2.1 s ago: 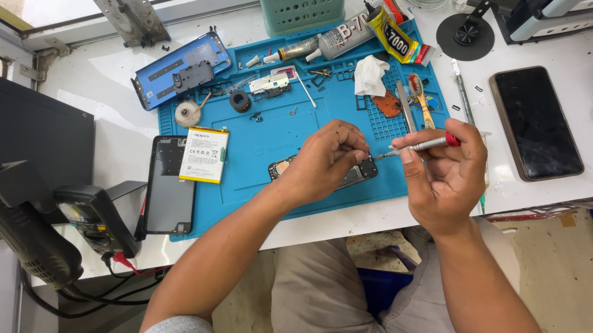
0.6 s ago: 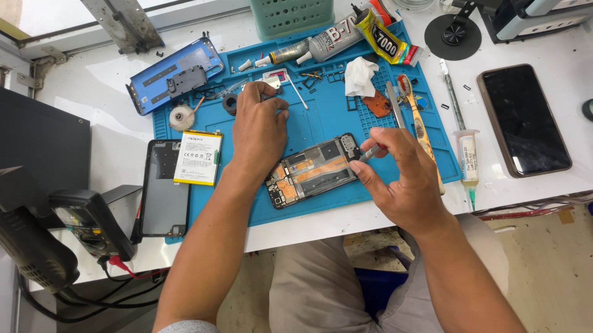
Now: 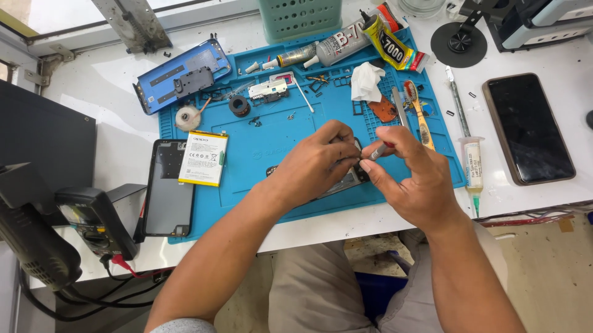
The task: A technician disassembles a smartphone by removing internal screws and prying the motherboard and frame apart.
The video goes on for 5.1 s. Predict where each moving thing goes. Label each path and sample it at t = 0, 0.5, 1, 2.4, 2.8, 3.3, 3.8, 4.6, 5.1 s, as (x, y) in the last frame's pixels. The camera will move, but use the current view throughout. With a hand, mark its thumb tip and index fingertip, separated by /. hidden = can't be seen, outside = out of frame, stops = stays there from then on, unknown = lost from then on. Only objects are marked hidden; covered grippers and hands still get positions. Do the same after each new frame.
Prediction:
opened smartphone frame: (328, 181) (318, 173) stops
silver screwdriver with red cap: (378, 152) (383, 149) (380, 159) (374, 155) (366, 165) (379, 158) stops
left hand: (354, 159)/(356, 156) (357, 166)/(362, 165) (356, 179)/(366, 163) (357, 178)/(364, 167) stops
right hand: (366, 164)/(377, 129) (370, 157)/(387, 125) (367, 164)/(380, 138) (361, 163)/(372, 133) (358, 171)/(361, 146) (365, 162)/(378, 138) (373, 167)/(389, 135) stops

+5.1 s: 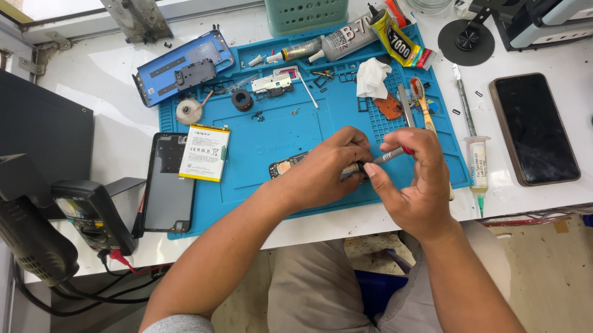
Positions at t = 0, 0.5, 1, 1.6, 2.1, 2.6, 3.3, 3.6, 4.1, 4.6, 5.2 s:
silver screwdriver with red cap: (388, 156) (390, 158) (390, 156) (399, 150) (405, 148) (414, 150) (416, 151) (423, 151) (425, 152) (450, 145) (408, 153)
left hand: (361, 176)/(366, 166) (361, 173)/(363, 169) (359, 172)/(360, 169) (355, 172)/(361, 169) (356, 172)/(361, 167) (359, 169)/(362, 165) (305, 108)/(307, 102) (289, 104)/(292, 100) (292, 107)/(295, 102) (335, 137)/(333, 127) (338, 142)/(331, 144)
right hand: (371, 163)/(399, 133) (372, 167)/(396, 138) (378, 163)/(405, 133) (382, 163)/(416, 124) (387, 161)/(427, 121) (393, 159)/(442, 122) (397, 158)/(439, 125) (398, 159)/(437, 125) (398, 159)/(432, 127) (420, 147)/(491, 108) (403, 161)/(407, 122)

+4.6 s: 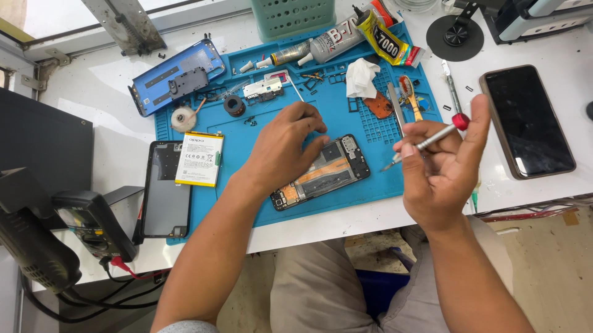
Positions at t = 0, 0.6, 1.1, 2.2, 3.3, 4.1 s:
silver screwdriver with red cap: (426, 142) (390, 152) (390, 151) (382, 135) stops
left hand: (326, 137)/(324, 128) (329, 143)/(323, 144) (330, 136)/(327, 138) (343, 148)/(337, 148) (339, 150)/(334, 150) (336, 146)/(329, 149)
right hand: (409, 144)/(476, 102) (394, 158)/(396, 120) (389, 158)/(390, 127) (365, 159)/(370, 135) (362, 160)/(367, 133) (357, 155)/(361, 136)

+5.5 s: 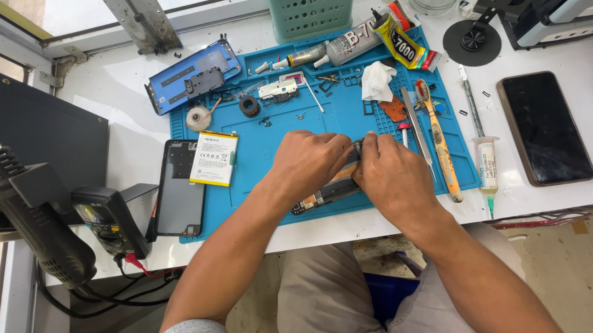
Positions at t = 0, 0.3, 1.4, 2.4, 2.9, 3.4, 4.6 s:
opened smartphone frame: (335, 179) (336, 179) (334, 178) (338, 166) (336, 175) (334, 179) (324, 169)
left hand: (351, 147)/(342, 152) (351, 147)/(342, 151) (351, 147)/(344, 151) (351, 136)/(345, 136) (351, 142)/(347, 148) (352, 148)/(345, 156) (338, 141)/(332, 141)
right hand: (373, 157)/(371, 136) (375, 155)/(371, 135) (372, 159)/(373, 138) (399, 160)/(392, 145) (396, 175)/(387, 161) (392, 186)/(381, 170) (465, 153)/(463, 141)

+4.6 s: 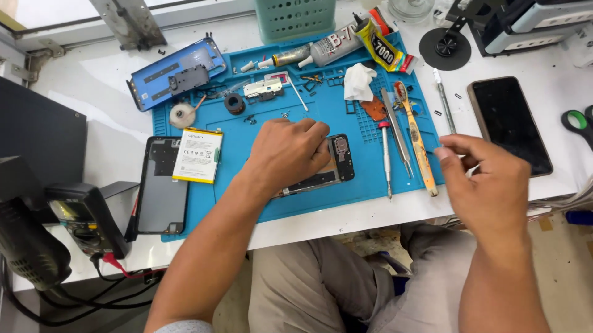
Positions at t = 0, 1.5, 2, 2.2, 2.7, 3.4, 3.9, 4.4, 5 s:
metal tweezers: (397, 131) (397, 131) (400, 128) (399, 128) (401, 131) (379, 153) (375, 142) (376, 141) (401, 148)
left hand: (323, 138)/(318, 140) (338, 154)/(334, 141) (336, 149)/(334, 143) (336, 147)/(335, 145) (342, 153)/(341, 144) (353, 149)/(358, 141) (344, 142)/(350, 132) (343, 142)/(350, 132) (360, 157)/(364, 141)
right hand: (441, 150)/(440, 139) (449, 151)/(446, 148) (406, 157)/(407, 145) (402, 161)/(404, 146) (412, 165)/(413, 151) (408, 162)/(404, 158) (411, 167)/(415, 144) (420, 158)/(427, 143) (409, 162)/(398, 140)

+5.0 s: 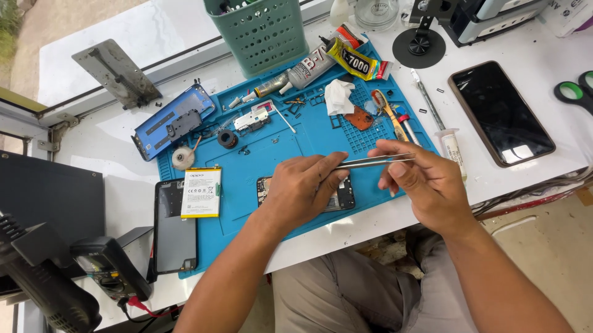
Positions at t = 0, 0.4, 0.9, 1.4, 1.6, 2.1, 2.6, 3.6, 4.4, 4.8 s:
opened smartphone frame: (307, 194) (307, 193) (314, 181) (320, 161) (327, 161) (341, 181) (327, 192) (319, 187) (326, 187) (328, 188)
metal tweezers: (369, 162) (420, 145) (410, 162) (396, 187) (394, 180) (396, 180) (383, 188) (371, 175) stops
left hand: (345, 171)/(347, 155) (333, 178)/(322, 154) (322, 156)/(313, 155) (306, 141)/(303, 138) (303, 140)/(303, 137) (319, 144)/(322, 140) (329, 160)/(336, 163) (332, 168)/(335, 160) (334, 164)/(341, 161) (337, 161)/(344, 162)
right hand: (394, 168)/(380, 148) (451, 140)/(434, 138) (413, 163)/(406, 155) (366, 186)/(375, 171) (355, 187)/(377, 173) (369, 181)/(384, 172) (357, 188)/(366, 177) (360, 172)/(353, 158) stops

